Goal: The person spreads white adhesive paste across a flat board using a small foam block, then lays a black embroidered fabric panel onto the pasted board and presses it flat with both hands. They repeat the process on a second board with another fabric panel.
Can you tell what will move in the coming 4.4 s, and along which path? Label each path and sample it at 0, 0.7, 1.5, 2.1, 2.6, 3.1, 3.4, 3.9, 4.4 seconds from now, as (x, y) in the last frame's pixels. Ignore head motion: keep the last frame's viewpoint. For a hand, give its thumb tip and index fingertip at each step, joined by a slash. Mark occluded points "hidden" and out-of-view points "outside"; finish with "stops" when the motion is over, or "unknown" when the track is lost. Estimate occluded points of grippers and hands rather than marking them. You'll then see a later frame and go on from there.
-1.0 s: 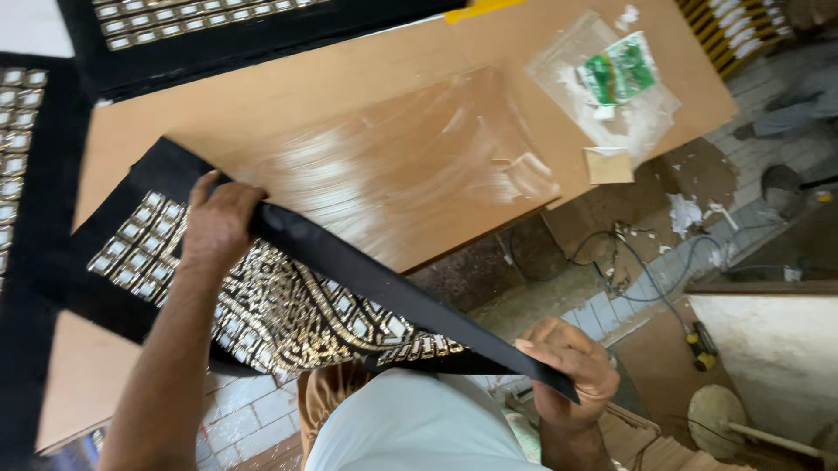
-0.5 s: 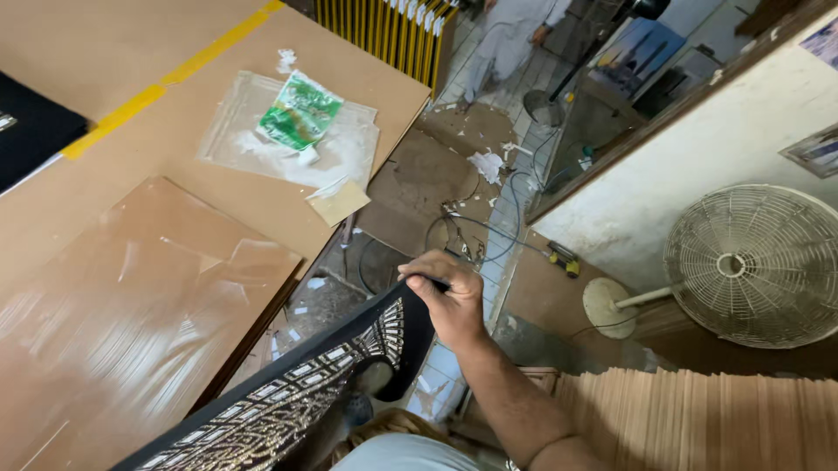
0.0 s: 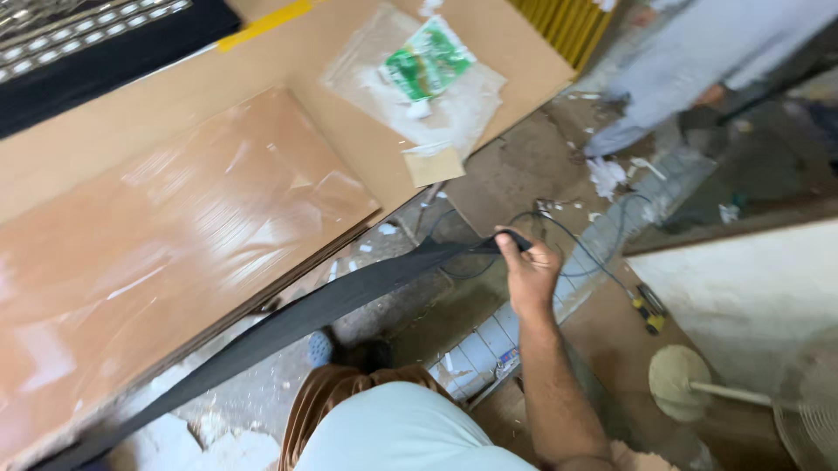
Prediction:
black fabric panel with gold calligraphy: (262, 340) (172, 353) (168, 274) (155, 269) (128, 259) (125, 253) (132, 254) (142, 257) (178, 283)
left hand: (74, 427)/(48, 417) outside outside outside outside outside outside outside unknown
right hand: (501, 237)/(502, 229) (409, 165)/(414, 163) (283, 87)/(289, 87) (286, 82)/(292, 83) (283, 54)/(289, 55) (280, 44)/(285, 44) (296, 56)/(299, 58) (293, 60)/(297, 52) (296, 71)/(301, 74)

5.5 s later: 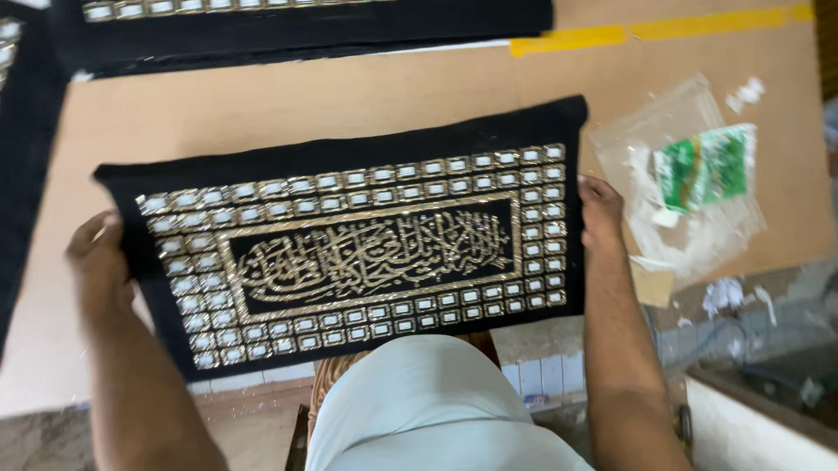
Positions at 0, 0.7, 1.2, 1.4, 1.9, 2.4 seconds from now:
black fabric panel with gold calligraphy: (371, 255) (344, 265) (294, 295) (283, 292) (285, 280) (335, 255)
left hand: (114, 212)/(111, 207) (170, 368)/(160, 381) (160, 383)/(154, 391) (155, 383)/(156, 390) (168, 378)/(175, 381) (241, 353)/(216, 331)
right hand: (580, 175)/(576, 176) (361, 174)/(362, 160) (112, 211)/(90, 196) (118, 212)/(115, 195) (120, 210)/(124, 192) (358, 233)/(364, 199)

